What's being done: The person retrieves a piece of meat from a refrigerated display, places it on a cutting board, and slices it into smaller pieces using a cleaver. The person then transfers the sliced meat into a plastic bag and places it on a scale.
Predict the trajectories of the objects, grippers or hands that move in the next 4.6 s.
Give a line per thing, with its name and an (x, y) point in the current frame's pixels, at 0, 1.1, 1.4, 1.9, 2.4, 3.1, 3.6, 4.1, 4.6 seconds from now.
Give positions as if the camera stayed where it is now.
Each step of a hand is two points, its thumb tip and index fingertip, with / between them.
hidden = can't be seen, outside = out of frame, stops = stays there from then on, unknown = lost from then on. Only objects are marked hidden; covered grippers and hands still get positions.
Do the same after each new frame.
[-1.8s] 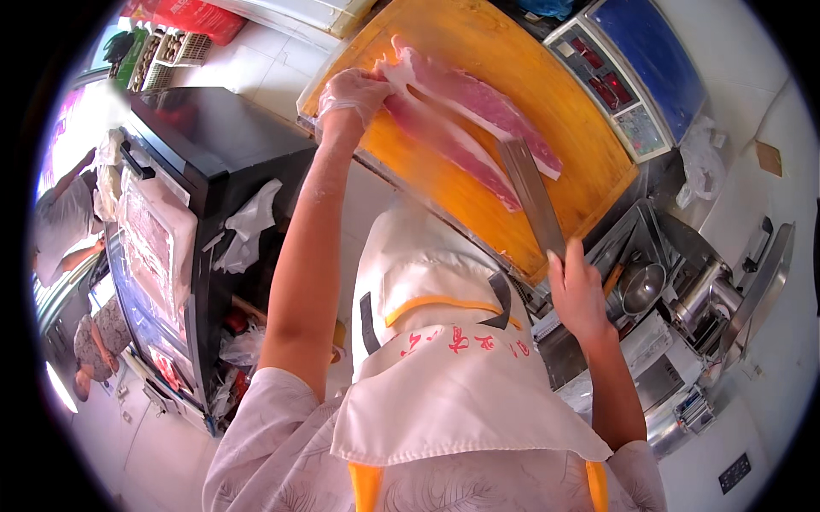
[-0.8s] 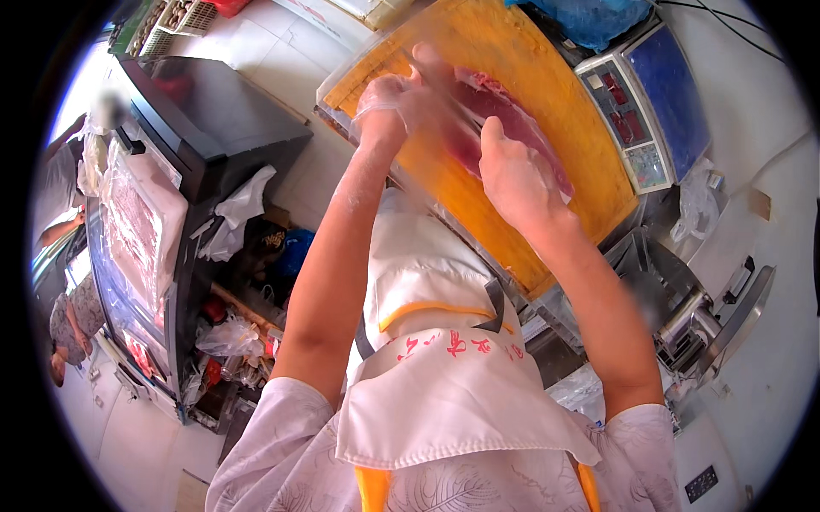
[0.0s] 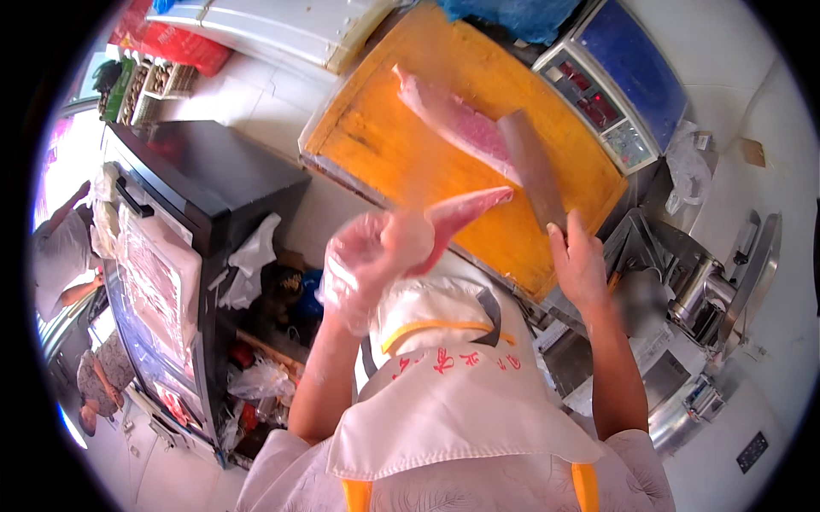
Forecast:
steel cleaver: (536, 175) outside hidden hidden hidden hidden hidden hidden hidden
long pork strip: (442, 224) outside (334, 498) (347, 506) (325, 509) (250, 479) (190, 444) (178, 406) (182, 409)
left hand: (409, 246)/(399, 236) outside outside outside outside (255, 486)/(254, 485) (200, 444)/(201, 442) (197, 418)/(199, 416) (199, 422)/(198, 418)
right hand: (551, 229)/(563, 232) (371, 333)/(360, 337) (321, 434)/(322, 437) (324, 470)/(326, 469) (304, 487)/(306, 486) (242, 460)/(242, 459) (174, 428)/(174, 424) (165, 377)/(163, 371) (201, 414)/(199, 411)

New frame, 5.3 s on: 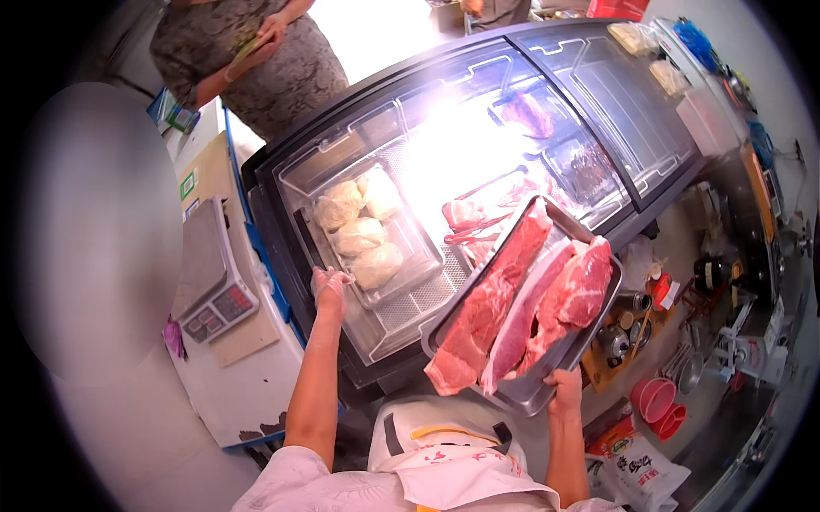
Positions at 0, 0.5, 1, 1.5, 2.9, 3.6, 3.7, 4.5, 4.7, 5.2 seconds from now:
long pork strip: (525, 314) (523, 319) (420, 249) (453, 159) (441, 153) (441, 153) (441, 153) hidden hidden hidden
metal tray of pork cuts: (525, 307) (528, 311) (429, 247) (457, 167) (450, 154) (450, 154) (450, 154) (450, 154) (450, 154) hidden
sliding glass display lid: (448, 198) (523, 156) (577, 135) (577, 135) (562, 130) (451, 196) (452, 198) (414, 144) stops
left hand: (348, 276)/(331, 262) (460, 203)/(469, 194) (325, 266)/(326, 252) (368, 360)/(366, 351) (398, 350)/(398, 342) (335, 372)/(349, 369) (334, 373)/(348, 370) (600, 443)/(602, 431) (631, 445)/(628, 432) (706, 408)/(702, 408)
right hand: (552, 377)/(553, 355) (538, 392)/(543, 369) (459, 309)/(460, 291) (461, 204)/(464, 196) (531, 183)/(539, 168) (344, 291)/(349, 269) (342, 292)/(347, 270) (568, 487)/(570, 483) (610, 481)/(608, 480) (700, 429)/(696, 429)

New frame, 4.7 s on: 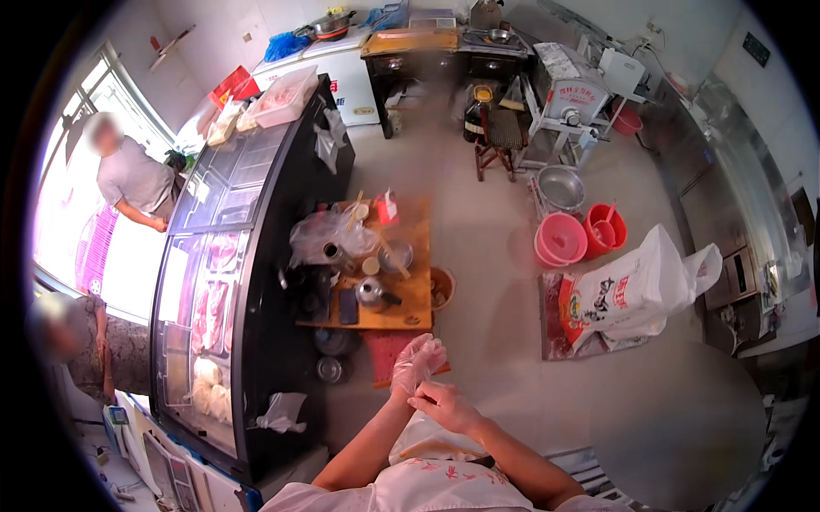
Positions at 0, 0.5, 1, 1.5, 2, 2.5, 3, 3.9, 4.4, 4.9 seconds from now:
steel cleaver: hidden hidden (442, 34) (442, 34) (442, 34) (442, 34) (445, 40) (415, 28) (419, 25) (429, 20)
left hand: (430, 343)/(429, 334) (531, 197)/(535, 202) (445, 111)/(446, 111) (388, 50)/(389, 46) (388, 43)/(392, 38) (392, 37)/(393, 41) (394, 48)/(391, 47) (394, 41)/(392, 39) (393, 43)/(390, 40) (403, 40)/(403, 41)
right hand: (411, 401)/(421, 400) (512, 224)/(512, 230) (492, 94)/(492, 98) (455, 44)/(456, 44) (434, 41)/(436, 39) (430, 36)/(430, 34) (455, 40)/(456, 36) (421, 21)/(428, 21) (426, 18)/(432, 18) (434, 16)/(438, 17)

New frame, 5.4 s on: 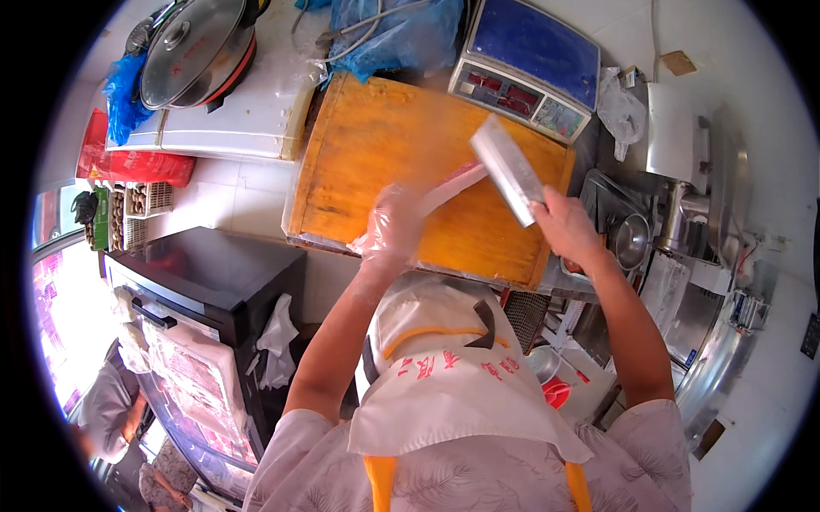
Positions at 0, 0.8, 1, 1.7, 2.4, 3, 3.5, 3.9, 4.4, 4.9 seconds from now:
steel cleaver: (509, 172) (517, 171) (499, 178) (507, 292) (546, 313) (510, 208) (484, 201) (503, 190) (473, 173) (463, 202)
long pork strip: (433, 197) (437, 189) (430, 189) (411, 176) (428, 205) (425, 183) (406, 190) (406, 185) (399, 191) (397, 189)
left hand: (411, 205)/(417, 200) (406, 201)/(402, 199) (403, 202)/(396, 199) (383, 184)/(377, 161) (417, 199)/(431, 187) (458, 201)/(468, 174) (455, 199)/(463, 181) (454, 189)/(460, 179) (454, 188)/(456, 183) (444, 191)/(450, 183)
right hand: (532, 208)/(543, 215) (531, 209)/(535, 213) (524, 214)/(530, 218) (496, 310)/(489, 320) (532, 334)/(525, 345) (505, 255)/(514, 254) (478, 251)/(492, 240) (492, 237)/(503, 230) (473, 218)/(488, 204) (466, 259)/(478, 240)

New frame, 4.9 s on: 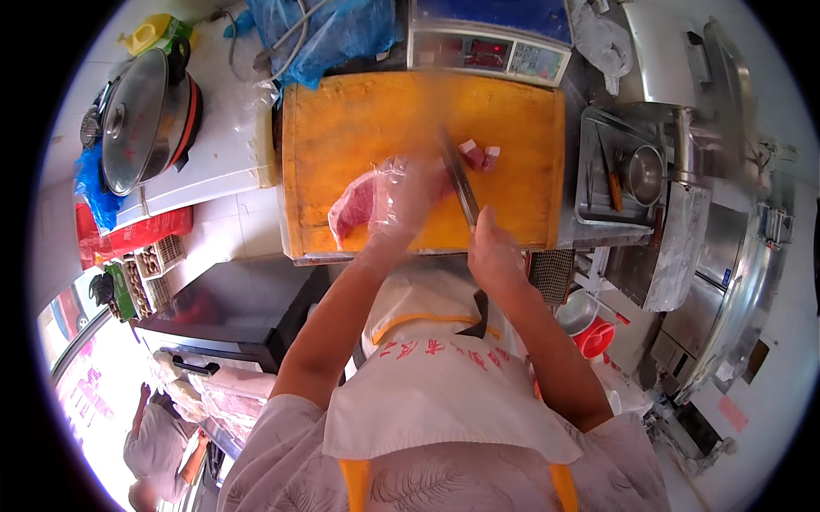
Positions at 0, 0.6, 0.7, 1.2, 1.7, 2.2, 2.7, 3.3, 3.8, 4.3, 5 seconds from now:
steel cleaver: (457, 177) (450, 176) (447, 182) (458, 143) (443, 171) (437, 186) (448, 153) (432, 158) (440, 170) (428, 191) (415, 184)
left hand: (432, 174)/(436, 165) (420, 175)/(422, 165) (423, 175)/(423, 166) (409, 168)/(405, 162) (400, 177)/(399, 171) (400, 177)/(398, 171) (410, 183)/(409, 179) (409, 179)/(404, 176) (410, 183)/(408, 184) (392, 185)/(391, 175) (375, 191)/(375, 179)
right hand: (475, 236)/(482, 213) (465, 229)/(478, 207) (460, 236)/(472, 211) (464, 201)/(475, 189) (454, 222)/(467, 202) (453, 241)/(465, 224) (452, 197)/(464, 190) (450, 212)/(461, 197) (457, 220)/(466, 204) (446, 246)/(456, 218) (435, 241)/(447, 214)

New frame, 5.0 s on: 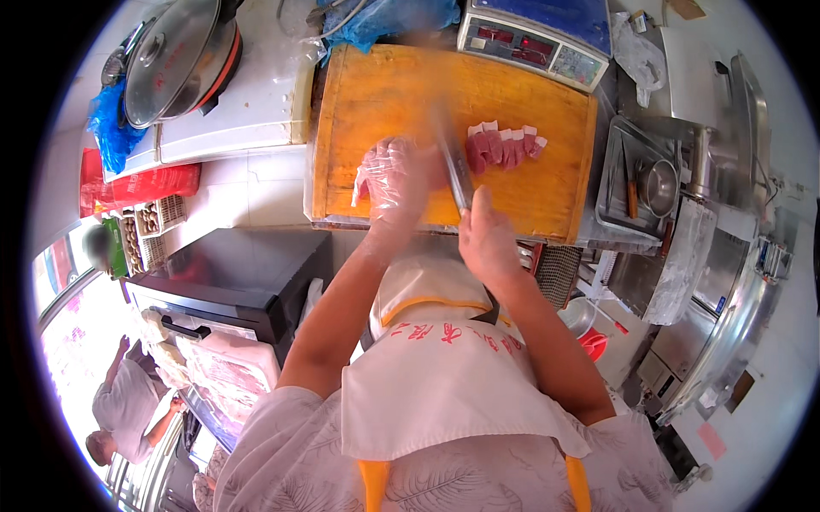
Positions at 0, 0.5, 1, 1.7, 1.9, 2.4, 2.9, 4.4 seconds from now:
steel cleaver: (454, 161) (450, 130) (437, 168) (461, 129) (445, 163) (472, 131) (440, 171) (409, 122)
left hand: (409, 164)/(411, 152) (425, 163)/(422, 149) (397, 165)/(399, 153) (410, 187)/(405, 155) (409, 192)/(400, 159) (418, 196)/(417, 166) (399, 167)/(394, 158) (399, 184)/(397, 167)
right hand: (466, 219)/(481, 195) (452, 183)/(469, 163) (448, 228)/(464, 203) (467, 185)/(481, 168) (462, 220)/(474, 200) (480, 186)/(491, 170) (457, 230)/(466, 212) (425, 176)/(437, 162)

